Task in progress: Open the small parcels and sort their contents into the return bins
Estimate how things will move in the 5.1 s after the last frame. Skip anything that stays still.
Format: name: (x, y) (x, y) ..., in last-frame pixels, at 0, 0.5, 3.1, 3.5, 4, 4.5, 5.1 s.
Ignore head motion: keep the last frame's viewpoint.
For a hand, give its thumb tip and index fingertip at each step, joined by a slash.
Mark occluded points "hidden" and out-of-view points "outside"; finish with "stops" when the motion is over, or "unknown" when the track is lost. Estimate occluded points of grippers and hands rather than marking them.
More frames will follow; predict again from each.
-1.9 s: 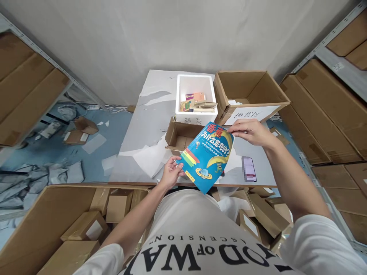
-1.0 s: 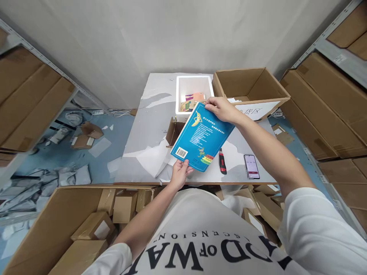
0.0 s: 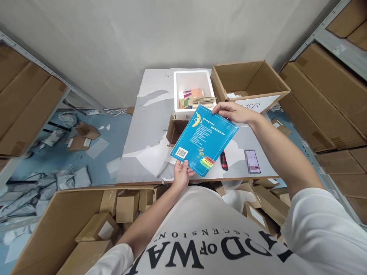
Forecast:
blue book with banana cover: (204, 141) (204, 141) (188, 96) stops
small taped cardboard box: (176, 131) (176, 131) (176, 131) (193, 130) (194, 139) (194, 144) (193, 143)
white wrapping sheet: (156, 159) (156, 159) (156, 159) (174, 158) (168, 166) (171, 172) (174, 176)
left hand: (188, 159)/(187, 157) (183, 156)/(180, 152) (174, 157)/(165, 146) (179, 154)/(177, 149) (177, 161)/(174, 155) (179, 164)/(176, 160) (179, 166)/(176, 166)
right hand: (217, 115)/(211, 113) (214, 115)/(212, 113) (239, 119)/(243, 115) (212, 158)/(212, 151) (210, 162)/(214, 151) (212, 165)/(213, 155) (211, 165)/(210, 158)

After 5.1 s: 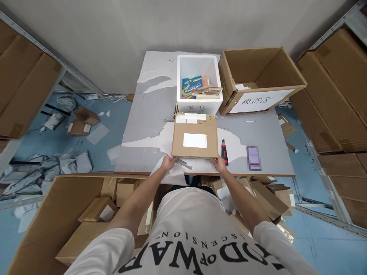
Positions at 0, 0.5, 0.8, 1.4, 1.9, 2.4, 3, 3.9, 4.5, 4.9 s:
white wrapping sheet: (173, 170) (162, 170) (159, 171) (180, 167) (184, 165) stops
red and black utility knife: (224, 153) (224, 153) (224, 153) (224, 153) (224, 153) (225, 156) (241, 131) (179, 131) (195, 133) (223, 135)
left hand: (178, 159)/(176, 159) (177, 162)/(168, 163) (178, 166)/(175, 152) (179, 144)/(175, 140) (179, 144)/(173, 139) (179, 143)/(174, 142) stops
right hand: (211, 160)/(211, 153) (218, 154)/(217, 155) (224, 145)/(224, 154) (219, 137)/(222, 147) (218, 137)/(221, 148) (226, 145)/(228, 147) (243, 137)/(245, 129) (197, 133)/(182, 132) (208, 135)/(196, 135) (242, 137)/(225, 135)

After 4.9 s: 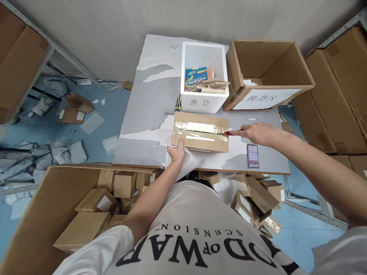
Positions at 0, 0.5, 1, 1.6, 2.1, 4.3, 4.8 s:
small taped cardboard box: (201, 133) (203, 136) (204, 137) (203, 137) (206, 135) (259, 206) hidden
white wrapping sheet: (186, 162) (188, 164) (188, 164) (184, 162) (182, 163) (247, 188) hidden
red and black utility knife: (232, 133) (249, 142) (251, 144) (230, 149) stops
left hand: (182, 139)/(176, 137) (184, 143)/(178, 140) (184, 142)/(178, 139) (183, 143)/(178, 139) (185, 148)/(180, 142) (240, 202)/(239, 180) (172, 166)/(165, 148)
right hand: (248, 135)/(230, 132) (264, 146)/(247, 141) (253, 147)/(254, 141) (231, 151)/(232, 152) unknown

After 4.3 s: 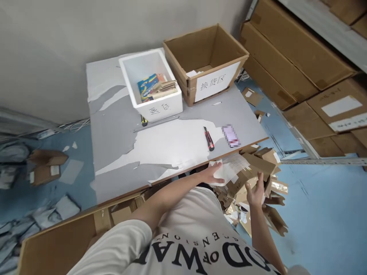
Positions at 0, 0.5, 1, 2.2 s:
left hand: (226, 184)/(223, 164) (146, 181)/(136, 167) (109, 253)/(91, 257) outside
right hand: (247, 183)/(262, 174) (184, 156)/(185, 139) unknown

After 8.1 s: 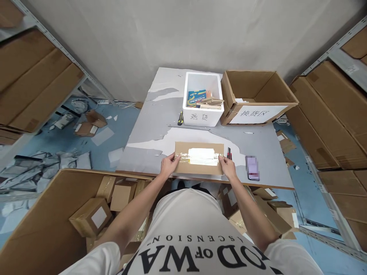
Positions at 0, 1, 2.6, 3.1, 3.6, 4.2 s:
left hand: (179, 157)/(178, 154) (182, 155)/(179, 150) (179, 151)/(179, 152) (181, 153)/(180, 150) (177, 172)/(177, 164) (177, 164)/(177, 160)
right hand: (219, 157)/(217, 161) (225, 157)/(221, 155) (217, 155)/(219, 165) (217, 155)/(218, 163) (216, 181)/(217, 169) (219, 168)/(217, 167)

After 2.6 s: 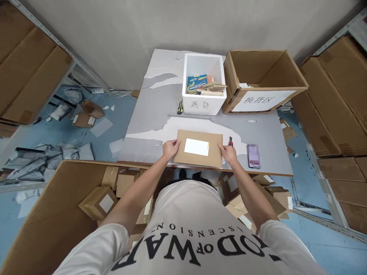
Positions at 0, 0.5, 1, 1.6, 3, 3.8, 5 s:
left hand: (180, 141)/(179, 141) (182, 143)/(180, 140) (178, 161)/(177, 153) (178, 153)/(178, 150) (174, 142)/(174, 138) (178, 143)/(179, 144) (180, 161)/(180, 156)
right hand: (218, 144)/(220, 154) (218, 144)/(220, 152) (216, 169)/(218, 158) (220, 157)/(218, 156) (227, 148)/(225, 144) (223, 146)/(221, 151) (216, 162)/(216, 155)

